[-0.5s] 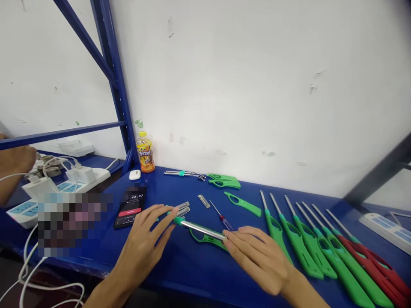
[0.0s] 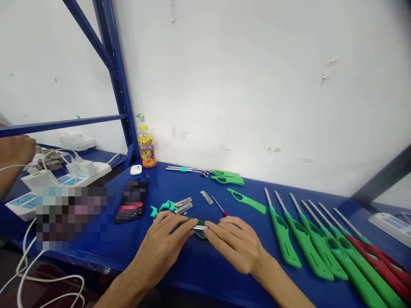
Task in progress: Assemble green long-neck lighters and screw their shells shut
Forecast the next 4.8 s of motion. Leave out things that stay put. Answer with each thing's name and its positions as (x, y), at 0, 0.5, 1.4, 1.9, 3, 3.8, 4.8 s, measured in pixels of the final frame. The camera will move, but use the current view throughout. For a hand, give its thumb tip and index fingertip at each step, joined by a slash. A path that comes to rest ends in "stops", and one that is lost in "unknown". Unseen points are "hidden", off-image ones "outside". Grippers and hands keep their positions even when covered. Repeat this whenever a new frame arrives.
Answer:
metal lighter neck tube with teal collar and wires: (198, 228) (185, 220) (197, 223) (197, 227) (195, 227) (197, 227) (199, 231)
left hand: (190, 227)/(199, 222) (181, 224)/(186, 218) (190, 228)/(201, 222) (193, 231)/(205, 224) (192, 230)/(201, 226) (194, 231)/(204, 226) (194, 234)/(207, 227)
right hand: (216, 237)/(204, 234) (229, 237)/(229, 218) (215, 222)/(214, 215) (214, 223)/(211, 225) (213, 227)/(202, 224) (214, 227)/(206, 225) (218, 226)/(208, 227)

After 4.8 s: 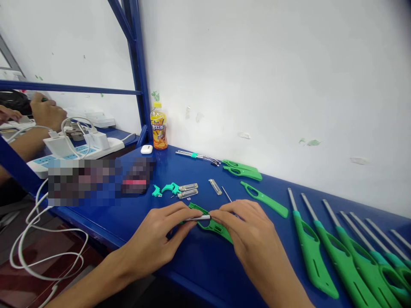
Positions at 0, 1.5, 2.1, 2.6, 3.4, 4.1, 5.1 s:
metal lighter neck tube with teal collar and wires: (199, 219) (202, 214) (184, 207) (185, 209) (185, 211) (182, 217) (181, 223)
open green lighter shell half: (217, 228) (217, 228) (217, 228) (217, 228) (212, 239) stops
left hand: (193, 221)/(209, 216) (190, 221)/(210, 207) (185, 211)/(197, 199) (186, 212)/(196, 205) (185, 215)/(197, 207) (181, 216)/(192, 218) (183, 222)/(189, 227)
right hand: (223, 218)/(210, 216) (211, 221)/(204, 216) (211, 218)/(230, 185) (218, 229)/(218, 212) (217, 226)/(218, 217) (216, 229)/(214, 235) (218, 238)/(214, 241)

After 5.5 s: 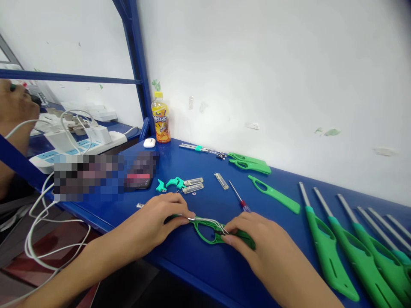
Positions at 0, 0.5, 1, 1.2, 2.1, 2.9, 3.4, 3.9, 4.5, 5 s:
metal lighter neck tube with teal collar and wires: (190, 220) (190, 222) (183, 217) (184, 217) (185, 218) (185, 218) (186, 219) (184, 217) (182, 220) (180, 220)
left hand: (189, 218)/(196, 223) (189, 219)/(199, 224) (173, 217)/(194, 202) (174, 216)/(189, 208) (172, 208)/(183, 222) (167, 210)/(181, 222) (159, 215)/(188, 221) (158, 219)/(198, 222) (175, 233)/(199, 223) (149, 176)/(161, 174)
right hand: (228, 235)/(223, 238) (232, 237)/(227, 242) (232, 236)/(228, 242) (231, 235)/(229, 243) (231, 235)/(230, 243) (228, 236)/(227, 245) stops

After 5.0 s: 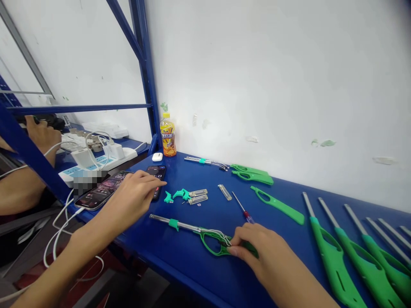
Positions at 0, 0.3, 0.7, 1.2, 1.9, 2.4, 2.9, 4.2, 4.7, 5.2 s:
teal plastic trigger: (168, 198) (169, 198) (167, 192) (202, 232) (212, 240) (215, 240) stops
left hand: (160, 187)/(169, 185) (164, 193)/(174, 194) (163, 191)/(169, 190) (194, 227)/(203, 230) (200, 235)/(211, 239) (204, 235)/(218, 235) (208, 236)/(214, 241) (196, 228)/(214, 235) (198, 229)/(214, 232) (200, 231)/(216, 237)
right hand: (233, 246)/(234, 256) (234, 242)/(234, 252) (233, 245)/(232, 252) (234, 242)/(233, 249) (232, 242)/(234, 247) (234, 242)/(233, 247) (232, 243)/(230, 251) (228, 244)/(228, 249) (228, 243)/(228, 251) (229, 246)/(228, 255)

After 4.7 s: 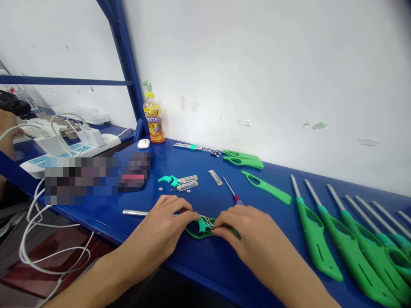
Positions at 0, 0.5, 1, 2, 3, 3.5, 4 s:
metal lighter neck tube with teal collar and wires: (177, 216) (177, 216) (177, 216) (177, 216) (184, 214) (185, 216) (184, 219)
open green lighter shell half: (213, 230) (213, 232) (214, 232) (215, 233) (222, 237) (223, 236) (220, 235)
teal plastic trigger: (203, 225) (203, 227) (203, 227) (203, 228) (206, 229) (212, 229) (212, 229)
left hand: (186, 216)/(202, 218) (187, 218)/(204, 222) (199, 229)/(204, 228) (192, 227)/(204, 228) (169, 232)/(205, 231) (182, 215)/(196, 218) (189, 221)/(199, 220)
right hand: (217, 228)/(217, 234) (217, 230)/(216, 238) (218, 229)/(215, 236) (222, 232)/(215, 239) (234, 247)/(225, 259) (231, 233)/(223, 220) (223, 220)/(211, 222)

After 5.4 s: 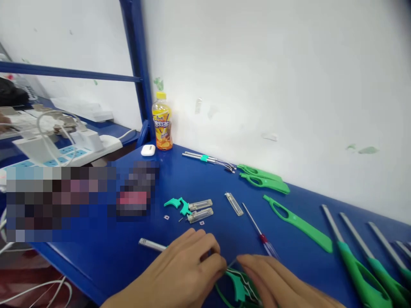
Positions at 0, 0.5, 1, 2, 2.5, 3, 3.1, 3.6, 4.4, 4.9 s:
open green lighter shell half: hidden (250, 294) (252, 293) (248, 286) (247, 297) (253, 291) stops
clear plastic fuel tank: (234, 204) (234, 204) (234, 204) (234, 204) (234, 204) (234, 204) (234, 204) (232, 202) (234, 221) (232, 228)
left hand: (217, 267)/(223, 279) (220, 262)/(229, 272) (218, 261)/(228, 271) (219, 261)/(226, 272) (205, 249)/(214, 261) (183, 221)/(190, 230) (189, 223)/(196, 232) (191, 233)/(196, 243) (191, 222)/(197, 231) (203, 217)/(212, 222)

